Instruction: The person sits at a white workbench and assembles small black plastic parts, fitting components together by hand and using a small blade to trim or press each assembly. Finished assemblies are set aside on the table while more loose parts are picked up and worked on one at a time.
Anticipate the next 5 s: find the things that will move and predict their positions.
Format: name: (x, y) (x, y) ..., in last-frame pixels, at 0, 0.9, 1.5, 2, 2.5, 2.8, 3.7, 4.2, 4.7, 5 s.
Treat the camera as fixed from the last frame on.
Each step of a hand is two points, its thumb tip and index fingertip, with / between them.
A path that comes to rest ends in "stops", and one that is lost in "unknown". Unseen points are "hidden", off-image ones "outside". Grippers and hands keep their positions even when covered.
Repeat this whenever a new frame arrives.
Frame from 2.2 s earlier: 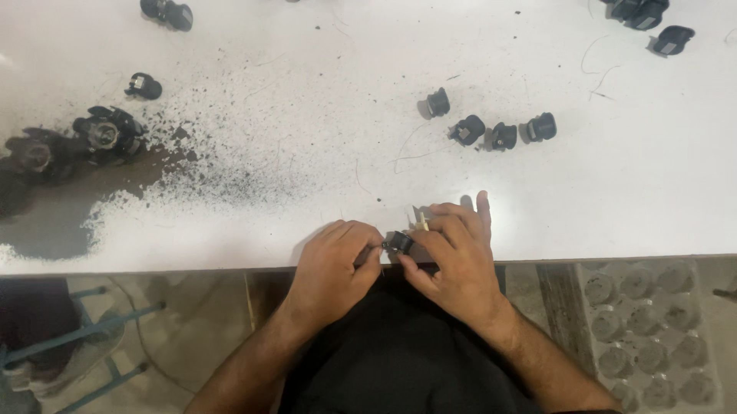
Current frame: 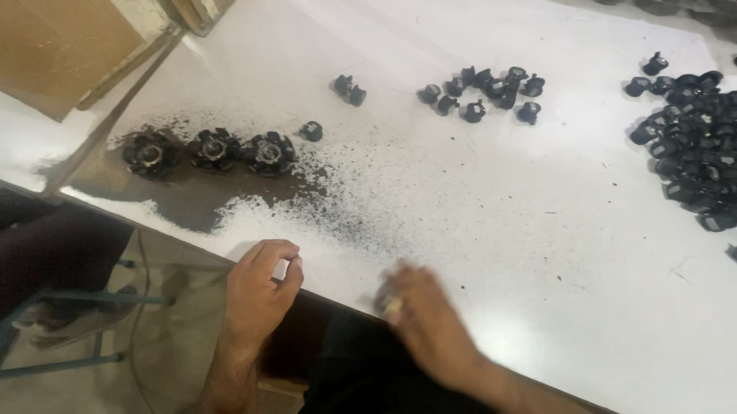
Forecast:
small blade with cream handle: (394, 306) (497, 316) (539, 335) (490, 310) (469, 312) (476, 323) (462, 359) (461, 361) (461, 370) (458, 359)
small black plastic part: (311, 131) (311, 131) (311, 131) (424, 265) (438, 324) (447, 329) (456, 327) stops
left hand: (298, 261)/(294, 254) (422, 130)/(413, 116) (416, 274)/(431, 225) (442, 278)/(425, 262) (433, 339)/(434, 313) (442, 350)/(427, 323) (442, 337)/(445, 324) (446, 342)/(449, 336) (440, 336)/(440, 333) (440, 336)/(441, 333)
right hand: (396, 317)/(395, 308) (493, 311)/(487, 304) (530, 342)/(533, 334) (484, 331)/(483, 319) (440, 347)/(456, 315) (445, 347)/(466, 330) (455, 357)/(467, 356) (452, 355)/(464, 353) (453, 363)/(466, 361) (452, 356)/(461, 357)

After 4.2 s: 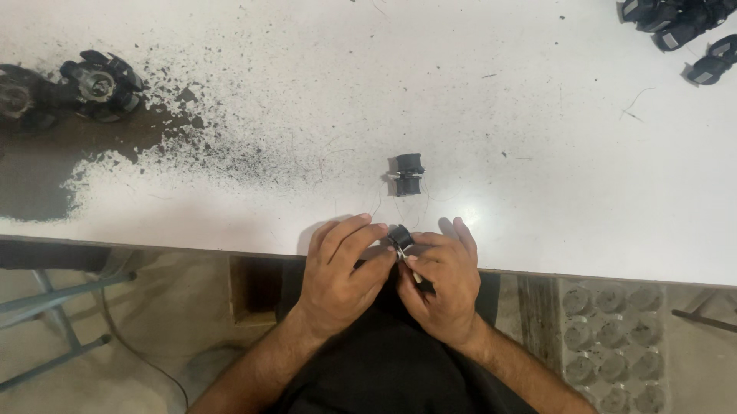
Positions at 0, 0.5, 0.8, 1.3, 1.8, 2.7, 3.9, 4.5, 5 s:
small blade with cream handle: (412, 269) (413, 278) (409, 268) (443, 237) (428, 228) (425, 233) (495, 229) (434, 219) (435, 221)
small black plastic part: (400, 238) (398, 236) (398, 236) (401, 235) (403, 243) (402, 249) (586, 142) stops
small black plastic part: (408, 184) (408, 184) (408, 184) (408, 184) (408, 184) (408, 184) (408, 184) (410, 236) (418, 239)
left hand: (392, 255)/(392, 250) (386, 250)/(384, 248) (385, 250)/(385, 247) (377, 245)/(370, 225) (389, 255)/(390, 244) (380, 257)/(377, 248) (387, 225)/(377, 201) (412, 252)/(390, 244) (389, 276)/(375, 259)
right hand: (403, 264)/(412, 262) (405, 272)/(415, 271) (404, 264)/(410, 266) (434, 252)/(429, 246) (403, 258)/(417, 234) (402, 266)/(417, 245) (481, 235)/(492, 227) (416, 262)/(425, 229) (413, 256)/(427, 231)

